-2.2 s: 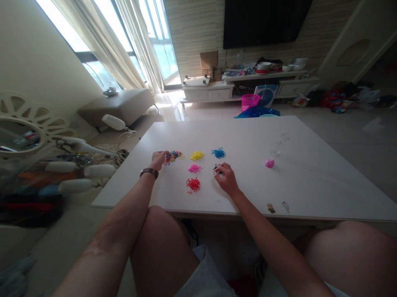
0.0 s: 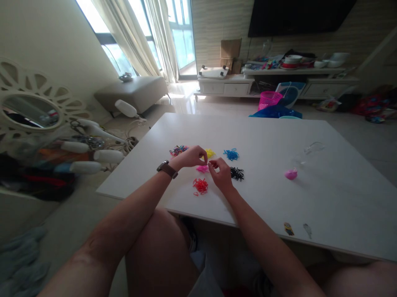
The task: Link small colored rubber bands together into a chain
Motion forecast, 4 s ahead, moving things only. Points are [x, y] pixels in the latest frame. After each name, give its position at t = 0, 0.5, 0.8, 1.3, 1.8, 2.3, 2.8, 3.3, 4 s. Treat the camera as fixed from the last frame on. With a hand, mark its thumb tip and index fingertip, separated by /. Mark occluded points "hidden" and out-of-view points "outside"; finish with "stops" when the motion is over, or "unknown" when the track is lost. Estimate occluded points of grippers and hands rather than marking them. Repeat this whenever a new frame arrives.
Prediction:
left hand: [206, 164]/[206, 164] [207, 164]/[206, 160] [208, 163]/[206, 162] [203, 160]/[202, 160] [208, 164]/[207, 163] [205, 152]/[208, 153] [205, 160]/[211, 155] [206, 165]/[213, 159] [203, 164]/[210, 160]
right hand: [210, 164]/[209, 165] [213, 163]/[212, 166] [213, 163]/[212, 166] [218, 161]/[218, 164] [214, 162]/[214, 165] [211, 167]/[211, 169] [212, 164]/[211, 163] [209, 165]/[206, 162] [212, 164]/[212, 166]

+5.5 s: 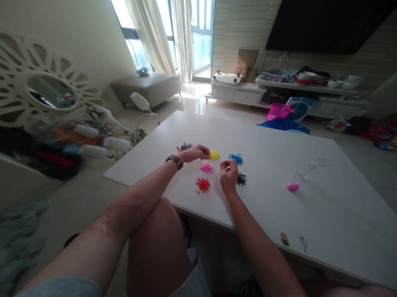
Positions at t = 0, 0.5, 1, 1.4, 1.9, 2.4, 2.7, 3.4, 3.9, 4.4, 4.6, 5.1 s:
short rubber band chain: [219, 162] [219, 162] [220, 164] [218, 164] [215, 164] [217, 164] [218, 163] [218, 163] [217, 163] [218, 163] [220, 162] [212, 168]
left hand: [212, 160]/[210, 160] [207, 153]/[205, 154] [211, 149]/[209, 153] [213, 154]/[219, 157] [216, 159]/[220, 162] [216, 165]/[217, 164] [217, 167]/[217, 164] [217, 166]/[217, 163] [216, 166]/[217, 164] [214, 162]/[213, 161] [213, 159]/[212, 159] [213, 153]/[213, 153]
right hand: [223, 163]/[222, 166] [223, 165]/[221, 164] [222, 166]/[221, 165] [221, 165]/[219, 164] [216, 166]/[214, 165] [218, 164]/[217, 165] [220, 163]/[219, 165] [219, 163]/[219, 165] [219, 164]/[219, 165] [222, 163]/[221, 166] [223, 163]/[222, 166] [213, 168]/[213, 170]

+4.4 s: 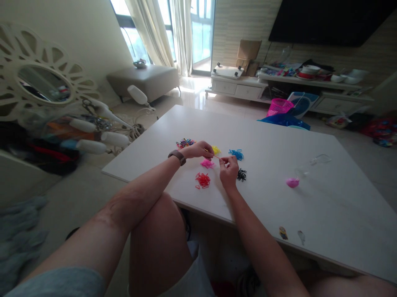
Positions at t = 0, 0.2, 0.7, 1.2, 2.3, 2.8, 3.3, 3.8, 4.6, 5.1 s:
short rubber band chain: [218, 158] [220, 158] [212, 163] [205, 172] [207, 169] [206, 169] [207, 169] [207, 169] [207, 169] [213, 162]
small black rubber band: hidden hidden hidden hidden hidden hidden hidden hidden [185, 146] [208, 154]
left hand: [214, 157]/[213, 156] [213, 155]/[212, 154] [214, 148]/[214, 148] [183, 133]/[185, 132] unknown
right hand: [222, 159]/[221, 162] [224, 158]/[223, 161] [213, 163]/[213, 165] [204, 174]/[205, 176] [207, 170]/[206, 172] [207, 170]/[207, 171] [207, 169]/[207, 171] [207, 169]/[207, 171] [207, 169]/[207, 171] [214, 163]/[213, 161]

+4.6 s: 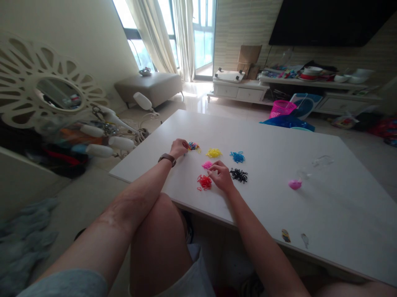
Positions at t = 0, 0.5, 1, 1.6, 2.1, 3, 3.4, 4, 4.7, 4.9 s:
short rubber band chain: [208, 171] [214, 164] [218, 161] [219, 161] [219, 162] [220, 160] stops
small black rubber band: [187, 149] [209, 157] [215, 159] [216, 160] [216, 160] [218, 160] stops
left hand: [188, 152]/[189, 148] [208, 158]/[210, 152] [214, 159]/[217, 155] [218, 163]/[216, 163] [218, 161]/[213, 162] [218, 161]/[218, 161] [218, 162]/[217, 161] [218, 161]/[217, 161] [217, 160]/[216, 160] [214, 158]/[213, 158]
right hand: [208, 171]/[208, 173] [215, 165]/[214, 163] [219, 162]/[217, 162] [221, 162]/[218, 162] [221, 162]/[219, 163] [221, 162]/[221, 163] [222, 161]/[221, 163] stops

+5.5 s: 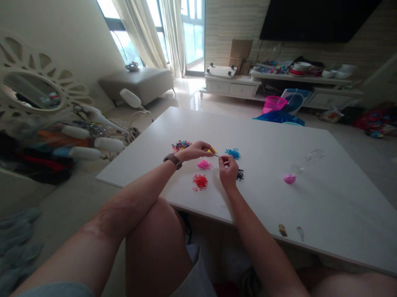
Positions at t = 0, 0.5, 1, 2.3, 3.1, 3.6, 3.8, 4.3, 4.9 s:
short rubber band chain: [218, 157] [239, 164] [237, 167] [220, 169] [224, 168] [224, 166] [222, 164] [219, 167] [241, 155]
small black rubber band: [216, 155] [236, 162] hidden hidden hidden hidden hidden hidden hidden
left hand: [214, 156]/[214, 156] [212, 152]/[213, 156] [214, 156]/[217, 157] [218, 168]/[221, 166] [207, 147]/[204, 146] [214, 157]/[215, 153] [217, 165]/[221, 160] [218, 168]/[223, 163] [186, 140]/[185, 138]
right hand: [221, 158]/[220, 160] [243, 163]/[242, 167] [240, 165]/[239, 168] [221, 169]/[220, 170] [224, 168]/[224, 168] [226, 167]/[224, 167] [224, 167]/[222, 164] [220, 169]/[218, 168] [241, 153]/[240, 155]

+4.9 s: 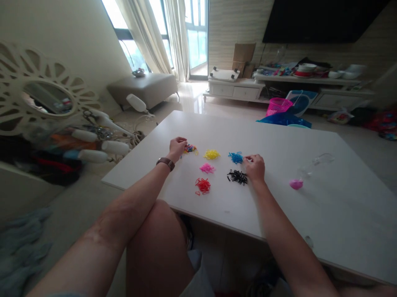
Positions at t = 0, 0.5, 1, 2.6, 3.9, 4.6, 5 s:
left hand: [189, 143]/[188, 142] [193, 155]/[194, 152] [190, 153]/[192, 153] [190, 151]/[190, 150] [176, 146]/[174, 147] [179, 155]/[176, 155] [178, 150]/[176, 151]

